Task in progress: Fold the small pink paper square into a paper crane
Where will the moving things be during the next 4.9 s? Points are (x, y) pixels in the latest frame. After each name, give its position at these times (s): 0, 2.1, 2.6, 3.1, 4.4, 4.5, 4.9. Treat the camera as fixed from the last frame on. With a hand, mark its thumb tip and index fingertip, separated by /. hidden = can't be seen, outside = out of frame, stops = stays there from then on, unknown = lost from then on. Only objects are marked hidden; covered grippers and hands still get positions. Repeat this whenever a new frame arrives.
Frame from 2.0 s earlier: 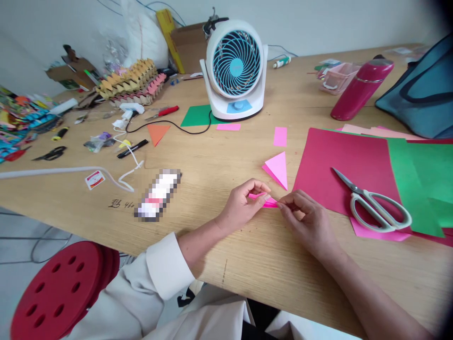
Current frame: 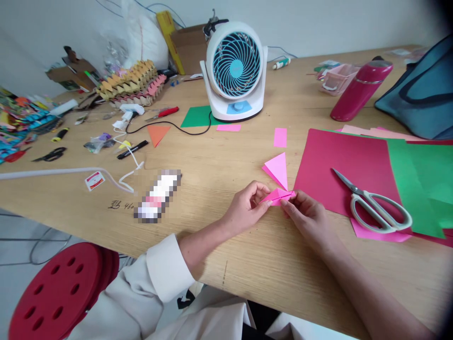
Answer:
left hand: (274, 201)/(269, 197) (268, 197)/(265, 202) (265, 195)/(262, 201) (269, 193)/(266, 203) (270, 203)/(274, 195) (270, 203)/(276, 195) (272, 202)/(279, 195)

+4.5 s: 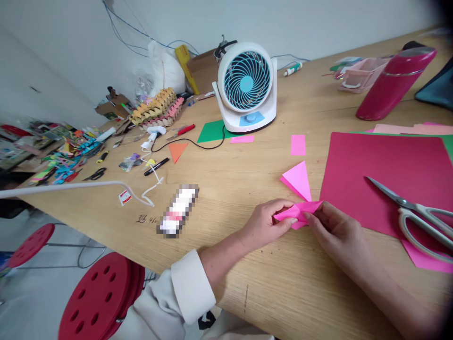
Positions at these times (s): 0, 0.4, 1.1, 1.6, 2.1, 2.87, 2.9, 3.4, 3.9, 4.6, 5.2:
partly folded pink paper crane: (299, 212) (302, 214) (289, 229) (292, 230) (295, 229) (291, 236) (291, 236) (292, 237) (291, 237) (294, 233) (288, 223)
left hand: (293, 220)/(299, 211) (295, 219)/(304, 211) (296, 212)/(303, 212) (299, 216)/(309, 223) (304, 219)/(314, 228) (302, 218)/(307, 234) (302, 218)/(308, 234) (305, 221)/(312, 233) (305, 221)/(311, 235) (307, 226)/(312, 238) (300, 223)/(299, 235)
right hand: (302, 217)/(300, 212) (303, 214)/(308, 218) (295, 223)/(303, 232) (301, 220)/(309, 231) (308, 216)/(307, 217) (305, 222)/(303, 224) (305, 222)/(303, 224) (305, 222)/(305, 228) (306, 222)/(307, 230) (308, 223)/(307, 229) (303, 226)/(300, 221)

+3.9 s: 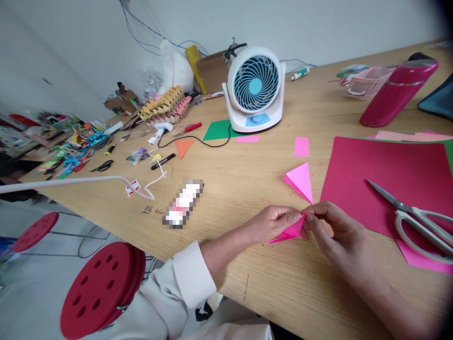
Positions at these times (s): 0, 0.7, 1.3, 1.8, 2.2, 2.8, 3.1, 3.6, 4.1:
partly folded pink paper crane: (292, 230) (295, 227) (289, 218) (291, 219) (291, 217) (291, 218) (297, 216) stops
left hand: (306, 215)/(310, 230) (307, 220)/(311, 232) (300, 218)/(300, 229) (303, 219)/(300, 231) (301, 219)/(303, 227) (306, 221)/(305, 225) (308, 220)/(311, 211) (303, 217)/(310, 209) (302, 215)/(312, 207)
right hand: (307, 217)/(307, 225) (308, 218)/(307, 223) (304, 220)/(300, 216) (305, 219)/(301, 215) (301, 220)/(301, 217) (307, 219)/(304, 218) (317, 219)/(313, 214) (317, 224)/(313, 220) (313, 225)/(309, 221)

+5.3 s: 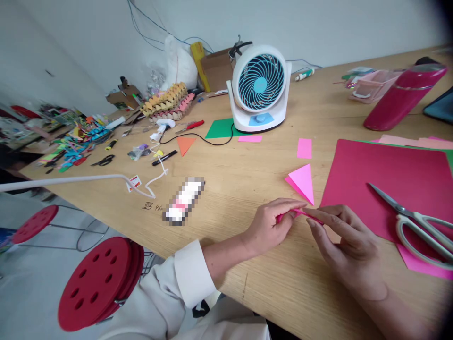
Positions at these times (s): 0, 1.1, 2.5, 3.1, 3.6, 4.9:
partly folded pink paper crane: (298, 213) (295, 210) (291, 220) (299, 216) (302, 218) (305, 230)
left hand: (296, 213)/(310, 206) (303, 213)/(299, 196) (304, 214)/(300, 216) (305, 219)/(306, 213) (298, 211)/(301, 211) (299, 225)/(297, 226)
right hand: (311, 224)/(305, 211) (309, 224)/(306, 221) (303, 221)/(302, 216) (311, 219)/(311, 218) (311, 221)/(310, 218) (305, 223)/(305, 226)

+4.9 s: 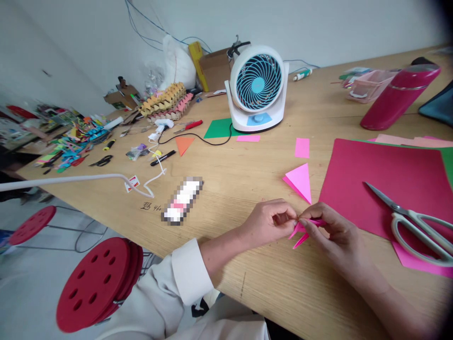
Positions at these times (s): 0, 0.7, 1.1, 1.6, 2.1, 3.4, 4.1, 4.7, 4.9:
partly folded pink paper crane: (302, 229) (308, 223) (308, 223) (307, 225) (309, 218) (296, 221) (288, 213) stops
left hand: (296, 224)/(295, 225) (305, 228)/(301, 223) (296, 220)/(298, 221) (293, 220)/(293, 227) (295, 219)/(291, 225) (300, 212)/(293, 219) (289, 200)/(277, 212) (294, 205)/(285, 214) (291, 203)/(284, 214)
right hand: (302, 222)/(302, 224) (308, 212)/(310, 216) (301, 218)/(303, 217) (301, 218)/(302, 222) (311, 214)/(312, 206) (290, 221)/(301, 236) (288, 226)/(307, 240) stops

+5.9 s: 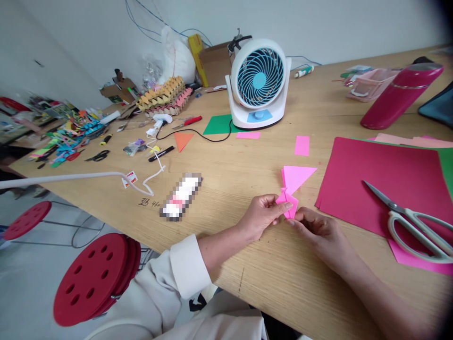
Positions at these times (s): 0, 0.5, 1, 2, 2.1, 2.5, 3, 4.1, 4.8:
partly folded pink paper crane: (289, 204) (289, 207) (286, 212) (285, 213) (286, 213) (285, 213) (292, 208) (292, 207) (300, 209)
left hand: (296, 204)/(286, 212) (295, 204)/(284, 214) (291, 200)/(281, 211) (301, 212)/(291, 217) (303, 214)/(292, 218) (302, 215)/(292, 216) (291, 199)/(284, 207) (289, 198)/(282, 208) (263, 156)/(261, 144)
right hand: (287, 221)/(293, 231) (287, 222)/(295, 234) (287, 226)/(299, 239) (288, 232)/(297, 241) (288, 232)/(298, 242) (288, 230)/(298, 240) (287, 224)/(298, 235) (290, 221)/(298, 237) (292, 219)/(309, 237)

